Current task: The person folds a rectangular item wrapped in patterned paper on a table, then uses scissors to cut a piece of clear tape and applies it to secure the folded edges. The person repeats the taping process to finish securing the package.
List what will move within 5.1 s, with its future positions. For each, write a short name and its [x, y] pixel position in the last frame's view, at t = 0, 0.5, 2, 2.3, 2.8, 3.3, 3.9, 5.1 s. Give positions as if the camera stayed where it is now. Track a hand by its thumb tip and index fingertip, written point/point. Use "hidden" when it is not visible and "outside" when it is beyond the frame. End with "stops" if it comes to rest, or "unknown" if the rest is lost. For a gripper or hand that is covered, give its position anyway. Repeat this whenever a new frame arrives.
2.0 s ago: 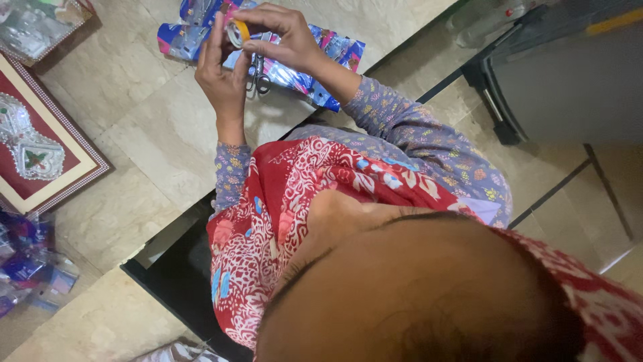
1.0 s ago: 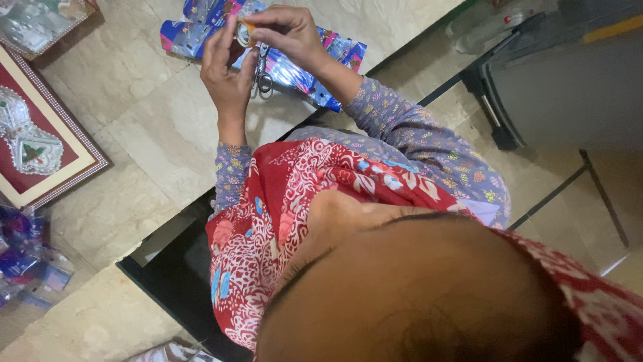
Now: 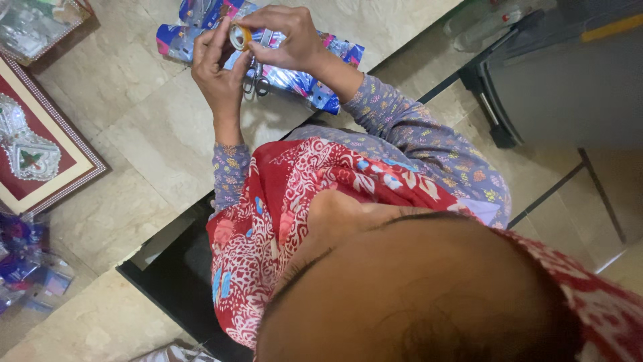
left hand: [252, 49]/[227, 18] [253, 53]/[230, 20] [250, 51]/[235, 19] [251, 52]/[236, 20] [252, 52]/[237, 22] stops
right hand: [253, 45]/[241, 21] [252, 42]/[245, 24] [252, 45]/[244, 24] [252, 43]/[247, 25] [252, 41]/[249, 29] stops

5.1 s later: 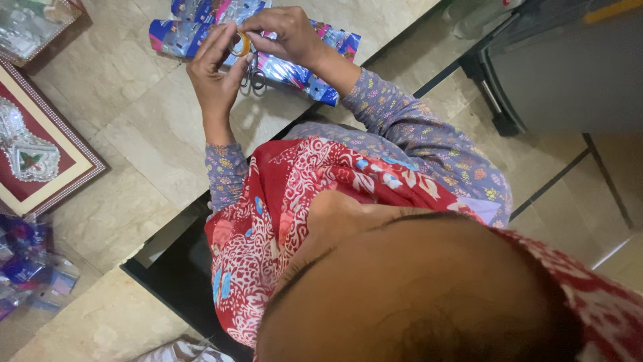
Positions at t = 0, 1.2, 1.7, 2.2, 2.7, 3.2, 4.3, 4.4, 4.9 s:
small yellow tape roll: [240, 43] [229, 37] [232, 41] [240, 32] [237, 25] [236, 25] [248, 35] [248, 36] [240, 38]
left hand: [250, 53]/[231, 22] [241, 45]/[219, 22] [244, 46]/[226, 30] [242, 43]/[235, 30] [241, 40]/[236, 25] [244, 42]/[238, 27] [256, 47]/[248, 35] [257, 46]/[248, 35] [258, 44]/[237, 48]
right hand: [249, 37]/[245, 28] [250, 36]/[250, 27] [242, 50]/[242, 31] [252, 29]/[241, 12] [254, 24]/[245, 9] [253, 22]/[252, 15] [254, 21]/[261, 16] stops

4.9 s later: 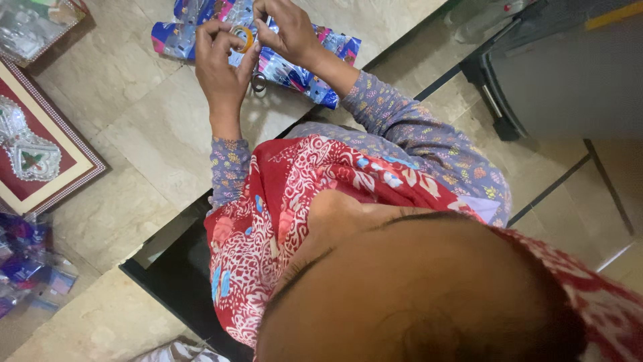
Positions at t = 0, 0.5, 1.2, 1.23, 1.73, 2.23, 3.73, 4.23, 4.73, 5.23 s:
small yellow tape roll: [241, 38] [237, 45] [240, 52] [240, 51] [237, 48] [239, 43] [254, 53] [253, 53] [255, 55] [241, 47]
left hand: [259, 44]/[239, 47] [259, 46]/[223, 20] [260, 49]/[226, 7] [259, 48]/[227, 8] [259, 42]/[239, 28] [258, 43]/[242, 18] [273, 53]/[237, 6] [272, 54]/[240, 8] [273, 58]/[246, 11] [257, 50]/[227, 8]

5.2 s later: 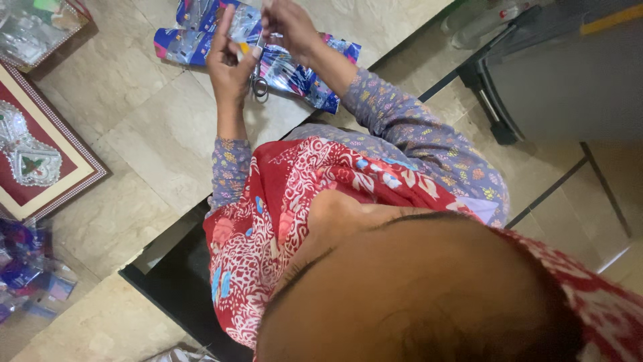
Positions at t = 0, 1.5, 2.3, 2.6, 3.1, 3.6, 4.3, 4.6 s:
black-handled scissors: [258, 72] [258, 72] [248, 57] [250, 60] [274, 74] [288, 95] [304, 119] [325, 77]
left hand: [258, 53]/[229, 11] [252, 49]/[231, 20] [245, 42]/[229, 18] [245, 41]/[228, 15] [250, 42]/[231, 15] [255, 41]/[235, 15] [254, 44]/[232, 17] [255, 51]/[236, 24]
right hand: [269, 8]/[266, 17] [251, 87]/[248, 90] [255, 87]/[251, 91] [269, 91]/[263, 91] [319, 105]/[300, 89] [321, 138]/[310, 140] [334, 129]/[310, 117] [331, 94]/[321, 88]

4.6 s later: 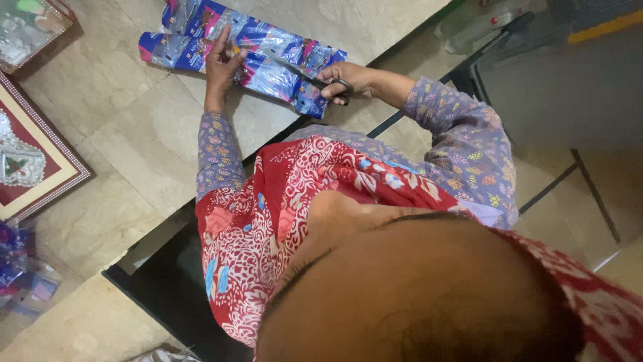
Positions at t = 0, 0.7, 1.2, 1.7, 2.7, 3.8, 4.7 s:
black-handled scissors: [311, 79] [300, 57] [281, 52] [278, 52] [272, 50] [331, 19] [342, 9]
right hand: [322, 97]/[313, 91] [307, 78]/[306, 69] [296, 74]/[294, 57] [292, 75]/[288, 56] [288, 73]/[286, 54] [329, 42]/[330, 18] [348, 30]/[354, 8]

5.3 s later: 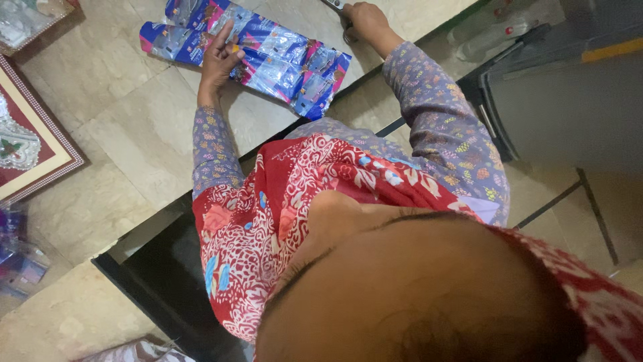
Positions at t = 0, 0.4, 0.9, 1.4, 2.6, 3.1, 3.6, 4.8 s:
small yellow tape roll: [234, 49] [236, 51] [236, 51] [238, 51] [242, 51] [243, 53] [255, 61] [255, 67]
blue patterned paper package: [254, 53] [254, 53] [254, 53] [254, 53] [255, 58] [255, 60] [253, 55] [240, 53]
left hand: [248, 54]/[230, 22] [250, 57]/[232, 24] [249, 56]/[232, 23] [251, 56]/[234, 23] [256, 59]/[240, 26] [256, 59]/[237, 26] [266, 70]/[256, 45] [265, 68]/[256, 56]
right hand: [350, 33]/[348, 18] [351, 29]/[352, 8] [349, 32]/[348, 14] [287, 22]/[288, 14] [244, 25]/[241, 18] [245, 14]/[246, 14] [227, 14]/[217, 17] [212, 33]/[215, 34]

